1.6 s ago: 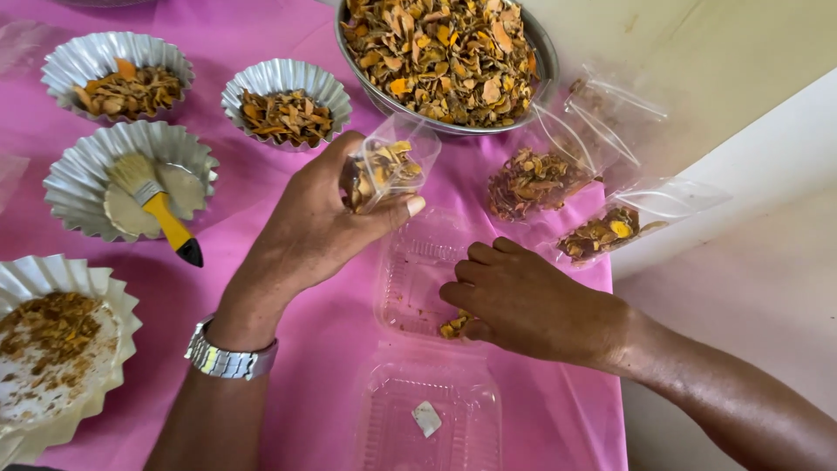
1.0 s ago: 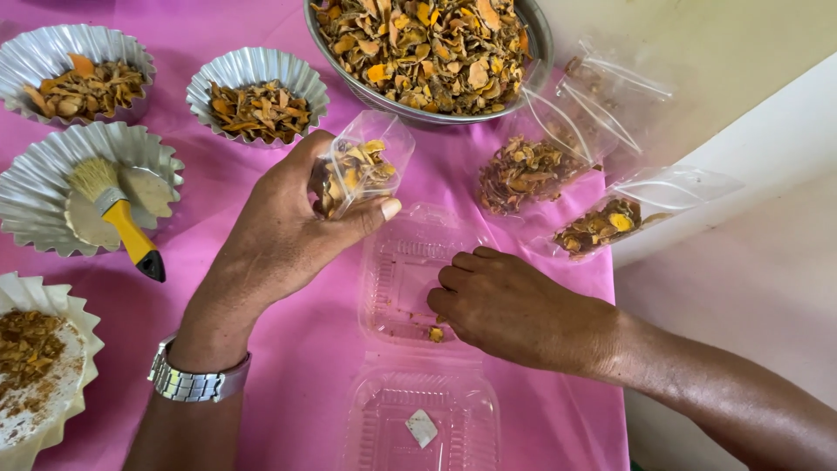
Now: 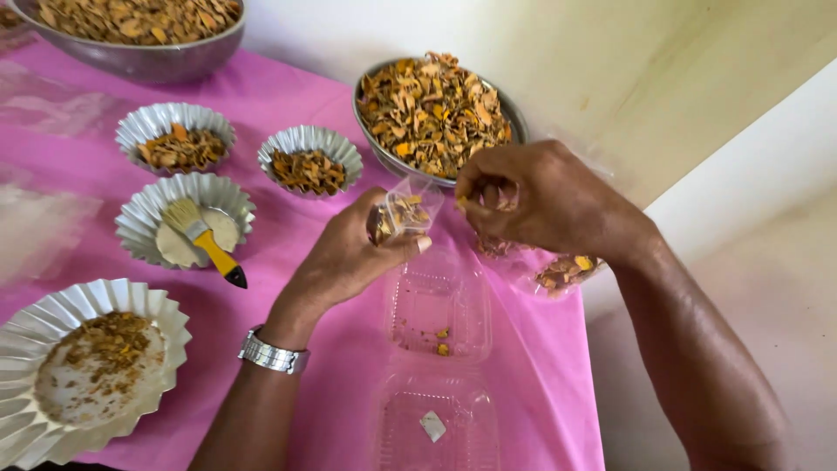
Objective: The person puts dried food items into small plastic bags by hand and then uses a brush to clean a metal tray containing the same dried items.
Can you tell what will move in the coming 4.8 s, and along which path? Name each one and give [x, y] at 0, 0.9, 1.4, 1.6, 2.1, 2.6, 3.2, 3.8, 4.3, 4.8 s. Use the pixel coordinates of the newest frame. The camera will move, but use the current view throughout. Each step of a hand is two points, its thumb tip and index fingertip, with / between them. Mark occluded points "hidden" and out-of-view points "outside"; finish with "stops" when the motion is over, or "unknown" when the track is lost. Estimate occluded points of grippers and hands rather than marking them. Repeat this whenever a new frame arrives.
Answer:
clear zip bag of dried slices: [403, 215] [397, 204] [400, 209] [401, 211] [395, 220] [394, 224] [416, 223] [419, 235] [383, 247] [370, 248]
small yellow dried piece: [442, 349] [442, 349] [442, 349] [442, 349] [440, 351] [442, 294] [444, 205] hidden hidden hidden
left hand: [429, 243]/[410, 207] [422, 236]/[404, 199] [426, 236]/[404, 217] [429, 234]/[404, 209] [422, 247]/[404, 212] [419, 254]/[400, 216] [442, 252]/[427, 228] [447, 265]/[433, 232] [419, 246]/[417, 212] [404, 214]/[414, 191]
right hand: [469, 215]/[464, 205] [447, 325]/[440, 311] [436, 321]/[443, 323] [440, 333]/[433, 325] [440, 341]/[447, 337] [450, 308]/[455, 311] [450, 203]/[451, 202] [433, 209]/[431, 205] [384, 243]/[398, 237] [387, 239]/[389, 216]

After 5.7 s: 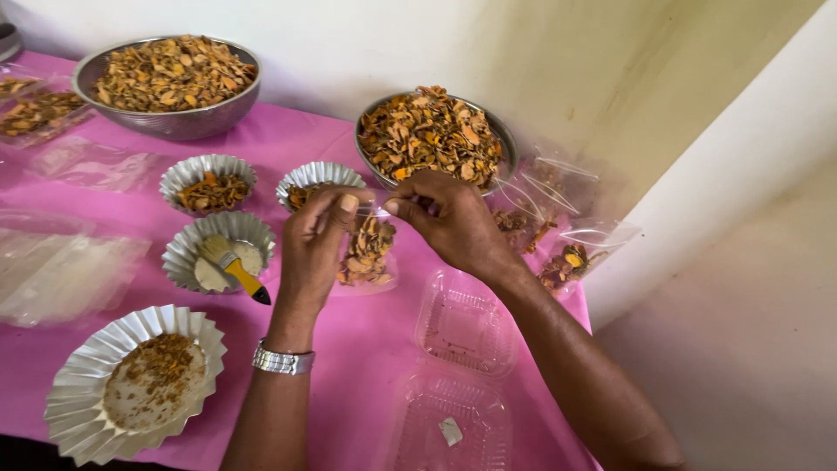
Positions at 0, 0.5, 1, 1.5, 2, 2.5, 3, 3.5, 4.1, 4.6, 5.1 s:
clear zip bag of dried slices: [368, 246] [397, 176] [417, 154] [422, 161] [418, 162] [397, 173] [408, 159] [429, 158] [423, 163] [421, 167] [426, 173]
left hand: [351, 199]/[368, 195] [349, 202]/[364, 190] [353, 210]/[360, 197] [360, 212]/[365, 208] [360, 205]/[368, 208] [427, 243]/[351, 165] [415, 234]/[358, 174] [376, 220]/[381, 202] [378, 216]/[379, 208] [363, 204]/[374, 205] [377, 211]/[385, 216]
right hand: [386, 210]/[389, 202] [455, 134]/[450, 143] [491, 112]/[477, 126] [490, 123]/[478, 135] [491, 130]/[478, 141] [437, 140]/[434, 153] [459, 127]/[457, 136] [506, 114]/[496, 128] [489, 128]/[481, 140] [489, 131]/[481, 145] [482, 130]/[478, 145]

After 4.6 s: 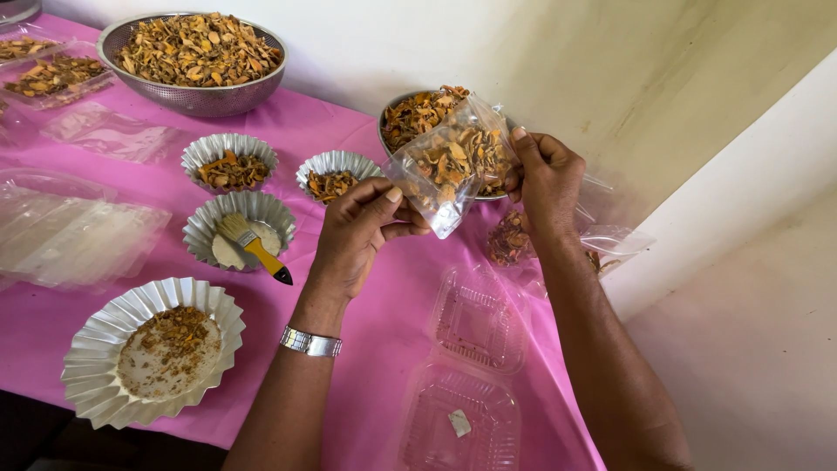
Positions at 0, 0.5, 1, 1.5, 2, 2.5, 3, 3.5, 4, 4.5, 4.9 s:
clear zip bag of dried slices: [451, 162] [457, 168] [472, 154] [489, 158] [589, 225] [592, 286] [585, 283] stops
left hand: [400, 191]/[409, 194] [413, 200]/[419, 206] [393, 201]/[393, 221] [408, 199]/[408, 203] [430, 217]/[426, 218] [426, 227]/[422, 235] [440, 246]/[432, 251] [452, 260]/[446, 265] [433, 281]/[440, 264] [349, 406]/[359, 367] [328, 426]/[335, 368]
right hand: [521, 134]/[511, 146] [517, 131]/[510, 146] [556, 111]/[541, 128] [583, 129]/[573, 145] [689, 191]/[683, 203] [658, 279]/[650, 282] [635, 271]/[642, 259] [669, 334]/[683, 314] outside/[571, 406] outside/[569, 442] outside/[551, 449]

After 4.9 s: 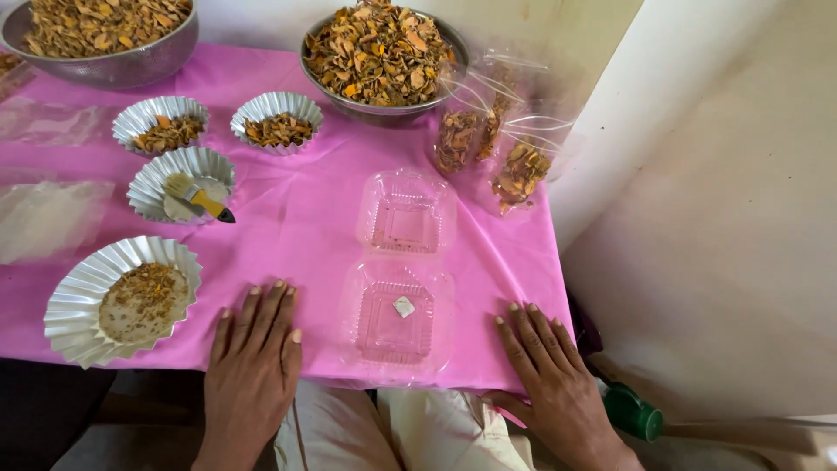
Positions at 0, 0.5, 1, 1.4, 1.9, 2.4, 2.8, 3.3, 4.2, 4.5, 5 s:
clear plastic clamshell container: [402, 259] [402, 259] [402, 259] [402, 259] [402, 259] [391, 268] [312, 247] [54, 230] [45, 260] [85, 253] [383, 236]
left hand: [295, 336]/[292, 288] [280, 341]/[281, 292] [269, 374]/[281, 334] [332, 313]/[328, 284] [307, 307]/[299, 281] [329, 193]/[342, 194] [190, 172]/[199, 150] outside [10, 344]/[2, 371] [15, 323]/outside [261, 174]/[270, 144]
right hand: [480, 399]/[500, 319] [482, 408]/[492, 344] [504, 413]/[500, 378] [431, 333]/[450, 280] [417, 331]/[422, 272] [456, 335]/[453, 292] [423, 269]/[405, 243] [205, 196]/[196, 170] [197, 279]/[160, 264] [225, 280]/[203, 265] [484, 260]/[474, 238]

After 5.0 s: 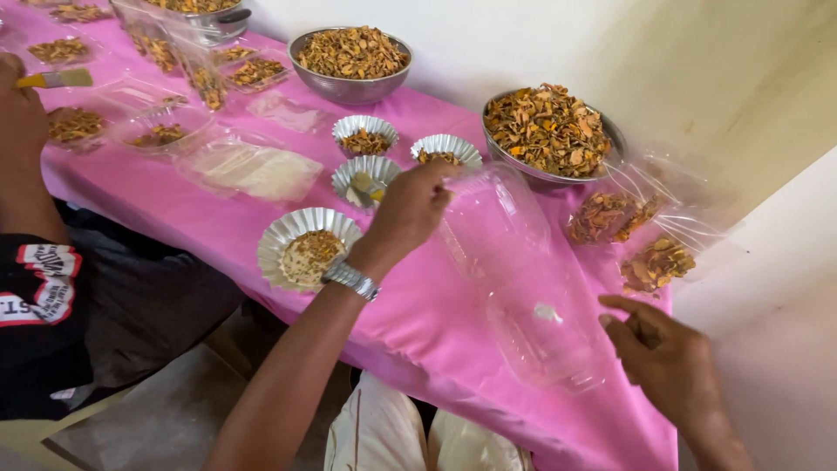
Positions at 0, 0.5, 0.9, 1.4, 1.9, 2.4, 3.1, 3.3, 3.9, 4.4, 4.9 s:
clear plastic clamshell container: [518, 272] [523, 304] stops
large fluted metal tin with crumbs: [309, 250] [309, 250] [307, 258] [338, 182] [368, 178] [326, 195] stops
yellow-handled brush: [374, 192] [374, 192] [374, 193] [404, 169] [417, 167] [359, 190] [368, 189] [440, 161] [531, 250] [549, 263] [569, 252]
empty fluted metal tin: [365, 181] [365, 181] [365, 181] [365, 181] [365, 181] [329, 229] stops
small fluted metal tin of dried slices: [446, 154] [446, 154] [446, 154] [446, 154] [446, 154] [446, 154] [446, 154] [446, 154] [434, 161] [438, 209] [451, 229]
left hand: [448, 192]/[462, 173] [270, 240]/[246, 223] [262, 266]/[256, 237] [297, 192]/[299, 169] [338, 193]/[329, 176] [298, 210]/[281, 193] [303, 216]/[275, 194] [302, 194]/[269, 173] [435, 191]/[432, 182] [439, 249]/[432, 243] [433, 255]/[429, 247]
right hand: [607, 325]/[601, 303] [598, 320]/[617, 293] [374, 214]/[385, 180] [416, 179]/[409, 162] [431, 181]/[424, 164] [372, 201]/[366, 190] [392, 210]/[378, 193] [457, 190]/[434, 161] [541, 277]/[540, 262] [555, 286]/[554, 276] [572, 274]/[574, 261]

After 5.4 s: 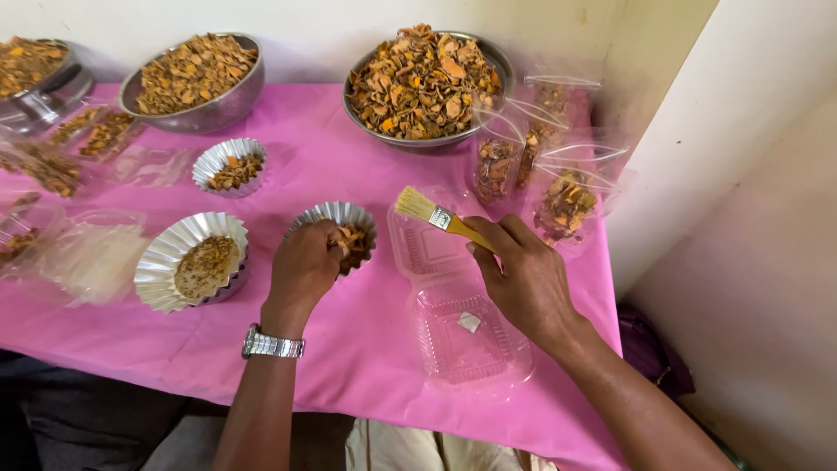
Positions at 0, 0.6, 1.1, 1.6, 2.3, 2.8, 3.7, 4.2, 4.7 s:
yellow-handled brush: [454, 224] [458, 215] [409, 201] [378, 200] [364, 211] [363, 218] [361, 220] [400, 170] [392, 186]
dried orange-brown slice: [341, 239] [337, 233] hidden hidden [327, 227] [323, 228] [326, 220] [406, 222] hidden
left hand: [341, 252]/[341, 247] [331, 237]/[344, 234] [328, 246]/[337, 237] [335, 233]/[346, 228] [334, 228]/[332, 216] [325, 223]/[327, 215] [319, 219]/[318, 236] [406, 224]/[395, 229] [348, 244]/[351, 246]
right hand: [475, 244]/[467, 223] [487, 238]/[483, 217] [426, 194]/[427, 184] [374, 203]/[373, 190] [382, 224]/[374, 213] [381, 232]/[371, 222] [381, 240]/[372, 226] [412, 191]/[408, 176] [408, 202]/[403, 189]

